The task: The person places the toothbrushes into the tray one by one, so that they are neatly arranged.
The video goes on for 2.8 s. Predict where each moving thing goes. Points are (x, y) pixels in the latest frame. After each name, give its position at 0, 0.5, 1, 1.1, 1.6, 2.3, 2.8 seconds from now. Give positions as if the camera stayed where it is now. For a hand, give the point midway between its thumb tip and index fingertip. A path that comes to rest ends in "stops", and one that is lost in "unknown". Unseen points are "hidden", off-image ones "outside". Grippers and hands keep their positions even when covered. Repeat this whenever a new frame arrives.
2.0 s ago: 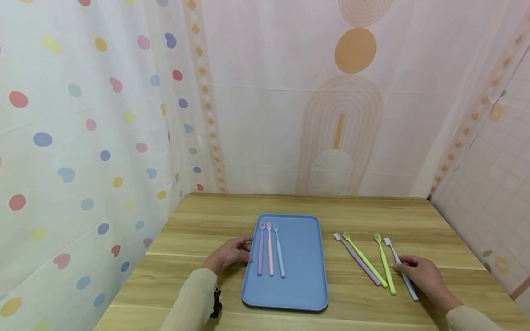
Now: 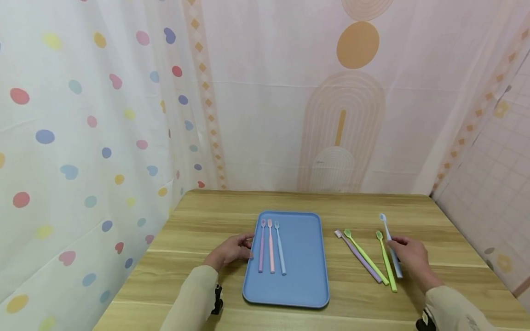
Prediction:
light blue toothbrush: (392, 246) (384, 243) (375, 240) (373, 239) (364, 236) (342, 232) (322, 233)
right hand: (376, 238) (368, 235) (359, 233) (357, 232) (348, 230) (326, 226) (308, 228)

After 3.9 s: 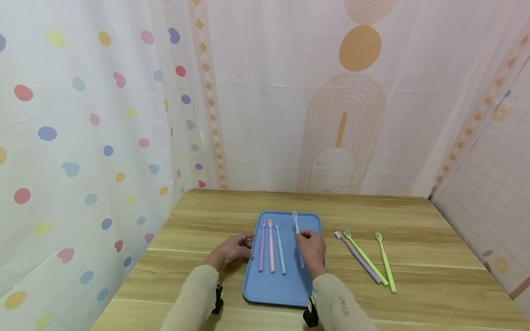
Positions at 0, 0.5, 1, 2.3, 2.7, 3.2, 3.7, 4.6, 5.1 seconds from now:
light blue toothbrush: (299, 239) (293, 243) (289, 243) (288, 249) stops
right hand: (286, 234) (280, 238) (276, 240) (281, 234) (295, 228) (323, 229) (353, 235) (371, 251) (369, 255)

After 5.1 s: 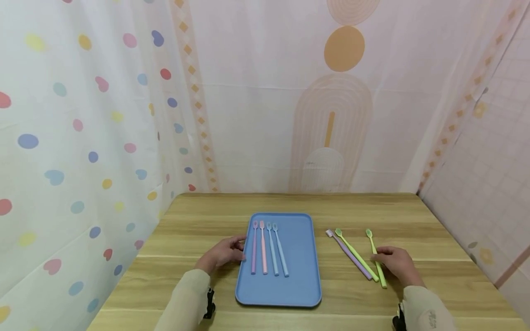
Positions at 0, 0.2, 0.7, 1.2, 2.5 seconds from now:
lime green toothbrush: (377, 258) (376, 259) (378, 258) (380, 256) (367, 237)
right hand: (360, 252) (360, 252) (361, 252) (364, 249) (352, 230)

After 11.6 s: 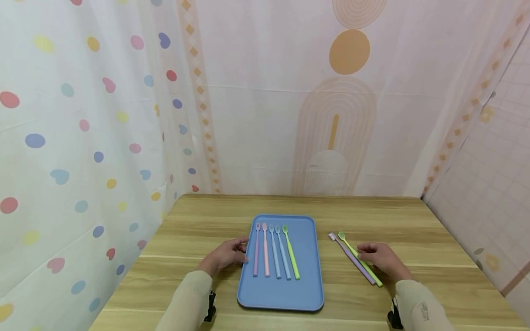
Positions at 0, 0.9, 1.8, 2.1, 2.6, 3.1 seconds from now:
lime green toothbrush: (360, 258) (359, 258) (362, 254) (362, 251) (360, 244) (352, 241)
right hand: (344, 251) (342, 251) (345, 249) (346, 245) (345, 237) (337, 235)

